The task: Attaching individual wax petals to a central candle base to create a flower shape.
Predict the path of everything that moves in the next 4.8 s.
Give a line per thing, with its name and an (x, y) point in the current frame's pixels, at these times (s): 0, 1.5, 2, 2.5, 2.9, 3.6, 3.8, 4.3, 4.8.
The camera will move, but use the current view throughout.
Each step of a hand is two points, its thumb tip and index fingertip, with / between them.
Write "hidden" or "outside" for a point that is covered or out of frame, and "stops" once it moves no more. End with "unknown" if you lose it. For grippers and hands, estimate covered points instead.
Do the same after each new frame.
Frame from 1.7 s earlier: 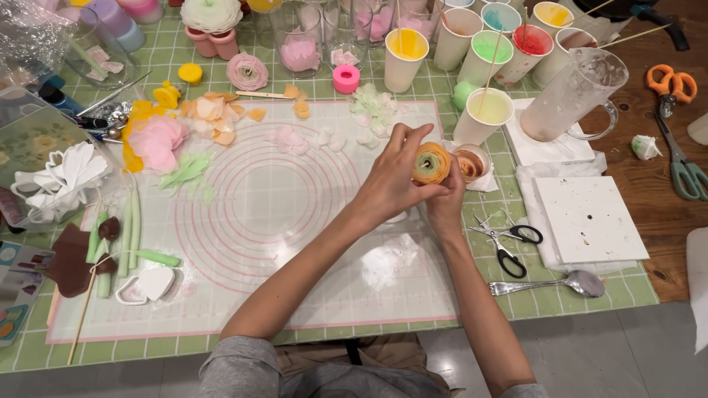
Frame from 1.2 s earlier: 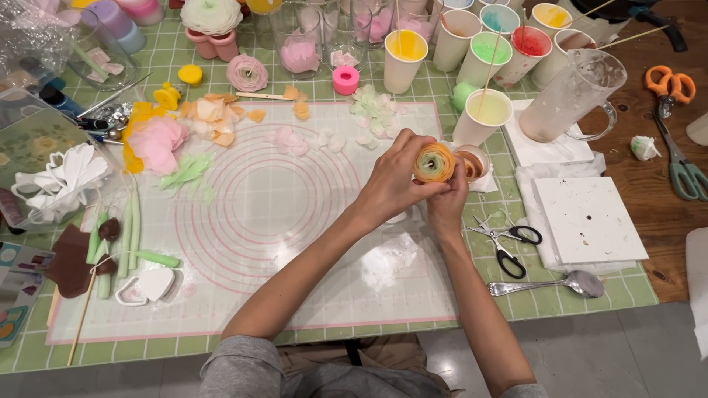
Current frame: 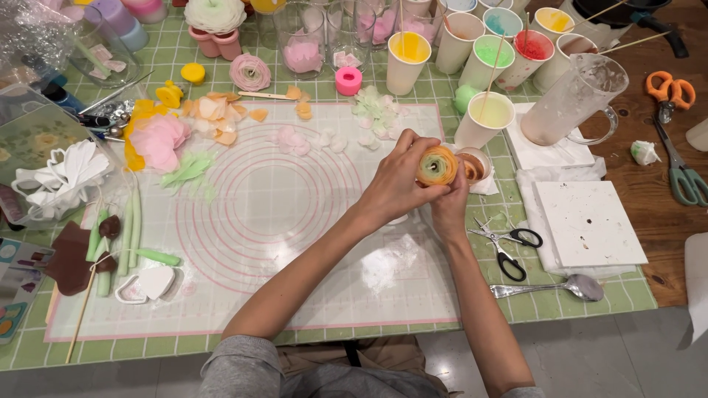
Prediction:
orange wax flower candle with green center: (437, 167) (434, 165) (437, 162) (488, 159) (567, 207) (572, 210) (524, 210) (473, 219) (472, 218)
small orange wax petal: (303, 107) (310, 109) (331, 100) (450, 165) (531, 205) (533, 180) (492, 140) (483, 139) (473, 139)
left hand: (443, 189)/(436, 142) (304, 105)/(309, 99) (331, 98)/(334, 90) (444, 158)/(447, 154) (531, 192)/(530, 197) (515, 176)/(519, 174) (476, 133)/(485, 126) (464, 146)/(468, 145) (466, 148)/(470, 147)
right hand: (423, 173)/(436, 155) (412, 177)/(425, 150) (417, 172)/(424, 151) (460, 166)/(465, 154) (528, 205)/(542, 199) (541, 209)/(555, 201) (499, 217)/(527, 194) (450, 236)/(474, 198) (454, 235)/(466, 204)

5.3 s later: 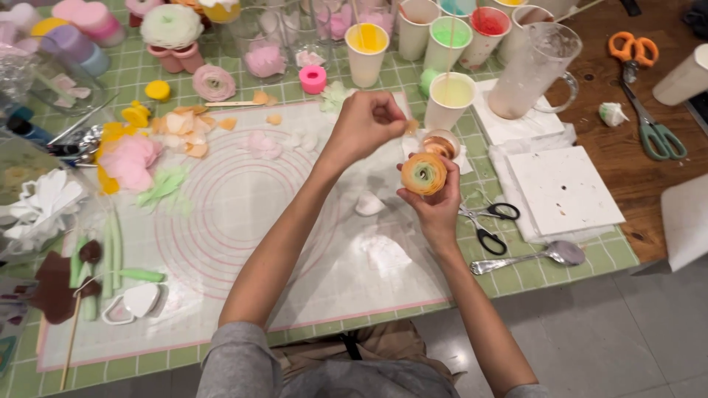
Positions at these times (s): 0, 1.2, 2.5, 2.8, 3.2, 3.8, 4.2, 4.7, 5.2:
orange wax flower candle with green center: (424, 174) (367, 156) (377, 153) (379, 154) (379, 156) (381, 158) (380, 156) (380, 157) (384, 153)
small orange wax petal: (410, 127) (352, 143) hidden hidden hidden hidden hidden hidden hidden
left hand: (403, 124)/(398, 122) (351, 138)/(353, 136) (381, 178)/(374, 127) (382, 179)/(374, 130) (381, 183)/(374, 130) (382, 186)/(375, 134) (383, 182)/(375, 134) (382, 182)/(377, 131) (376, 162)/(378, 129)
right hand: (397, 191)/(428, 157) (348, 179)/(362, 139) (364, 164)/(376, 143) (365, 165)/(377, 143) (366, 169)/(372, 149) (369, 173)/(372, 155) (364, 167)/(384, 141) stops

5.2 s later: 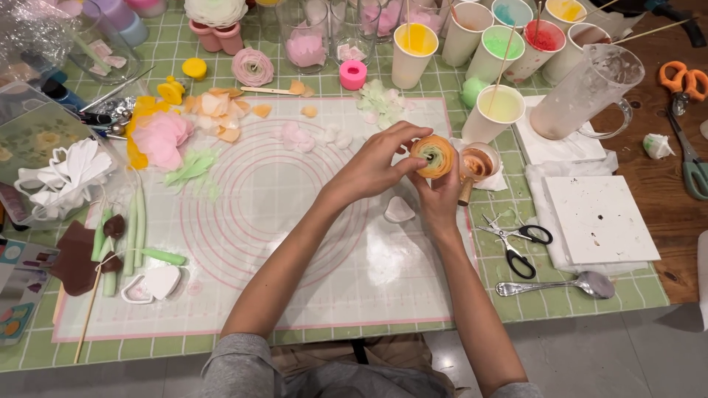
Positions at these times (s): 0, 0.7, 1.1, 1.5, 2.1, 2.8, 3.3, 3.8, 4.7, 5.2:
small orange wax petal: (309, 112) (309, 112) (309, 112) (315, 110) (463, 109) (464, 106) (465, 104) (433, 144) hidden hidden
left hand: (425, 166)/(431, 132) (426, 188)/(439, 141) (296, 81)/(301, 68) (308, 109)/(315, 102) (456, 107)/(457, 102) (474, 145)/(481, 141) (451, 99)/(451, 94) (424, 137)/(425, 132) (435, 184)/(433, 137) (431, 196)/(436, 144)
right hand: (408, 170)/(430, 142) (408, 171)/(436, 143) (404, 171)/(422, 147) (398, 175)/(406, 162) (406, 163)/(413, 153) (414, 160)/(418, 144) (408, 165)/(430, 150) (405, 169)/(435, 147) (411, 169)/(422, 149) (414, 172)/(421, 152)

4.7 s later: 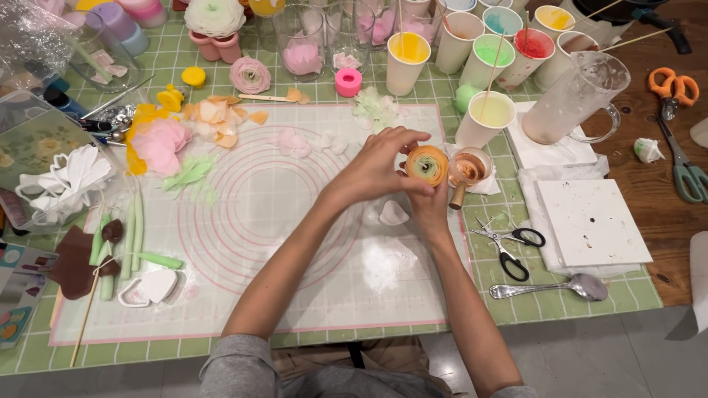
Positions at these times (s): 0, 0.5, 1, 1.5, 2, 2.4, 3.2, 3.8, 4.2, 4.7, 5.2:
orange wax flower candle with green center: (426, 166) (426, 166) (413, 157) (413, 160) (416, 157) (416, 155) (413, 158) (416, 159) (430, 157) (426, 151) (427, 157)
left hand: (427, 187)/(425, 141) (424, 199)/(427, 148) (404, 185)/(418, 129) (414, 193)/(420, 137) (418, 190)/(423, 130) (418, 189)/(424, 125) (419, 192)/(431, 132) (415, 194)/(424, 121) (432, 185)/(427, 129) (429, 179)/(422, 128) (272, 91)/(281, 86)
right hand: (404, 173)/(414, 153) (408, 176)/(414, 157) (403, 176)/(409, 152) (406, 180)/(415, 150) (408, 176)/(431, 147) (408, 175)/(432, 145) (407, 177)/(429, 147) (405, 176)/(423, 148) (419, 170)/(439, 152) (411, 172)/(433, 147) (406, 170)/(417, 148)

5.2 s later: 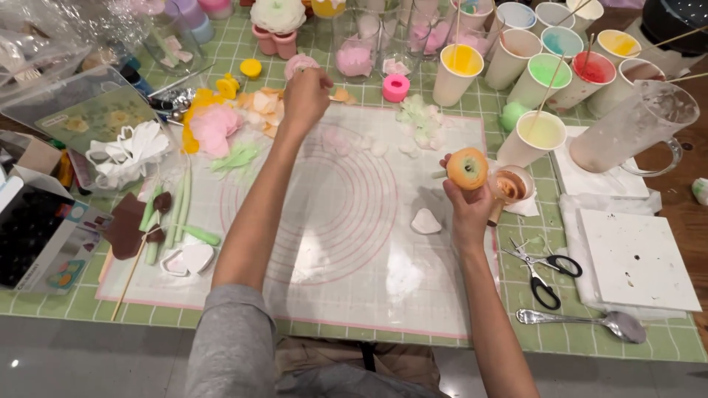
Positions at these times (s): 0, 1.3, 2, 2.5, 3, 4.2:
orange wax flower candle with green center: (467, 168) (449, 167) (453, 161) (461, 179) (457, 172) (448, 179)
small orange wax petal: (330, 93) (494, 116) hidden hidden (460, 145) (448, 161)
left hand: (320, 88)/(329, 84) (485, 109)/(483, 105) (514, 161)/(519, 160) (522, 149)/(523, 146) (448, 139)/(445, 135) (441, 155)/(442, 153)
right hand: (443, 179)/(458, 158) (428, 183)/(447, 161) (434, 179)/(443, 178) (439, 182)/(461, 163) (432, 186)/(467, 164) (423, 194)/(447, 161)

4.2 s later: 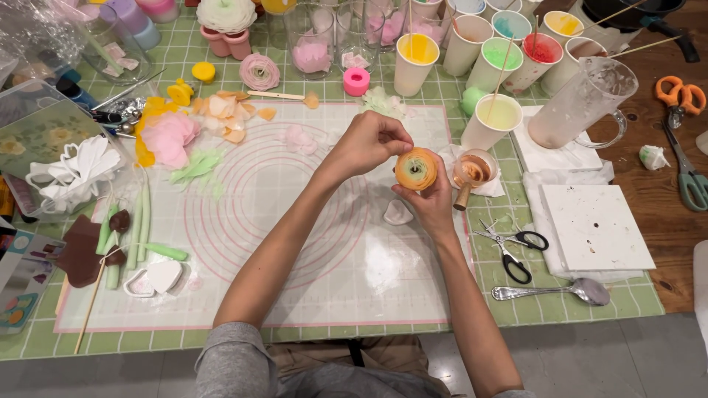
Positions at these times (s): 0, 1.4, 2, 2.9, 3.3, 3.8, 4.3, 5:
left hand: (407, 147)/(408, 145) (407, 196)/(415, 146) (404, 203)/(420, 146) (406, 197)/(418, 146) (403, 160)/(408, 136) (408, 145)/(404, 141) (399, 150)/(399, 145) (384, 112)/(373, 122)

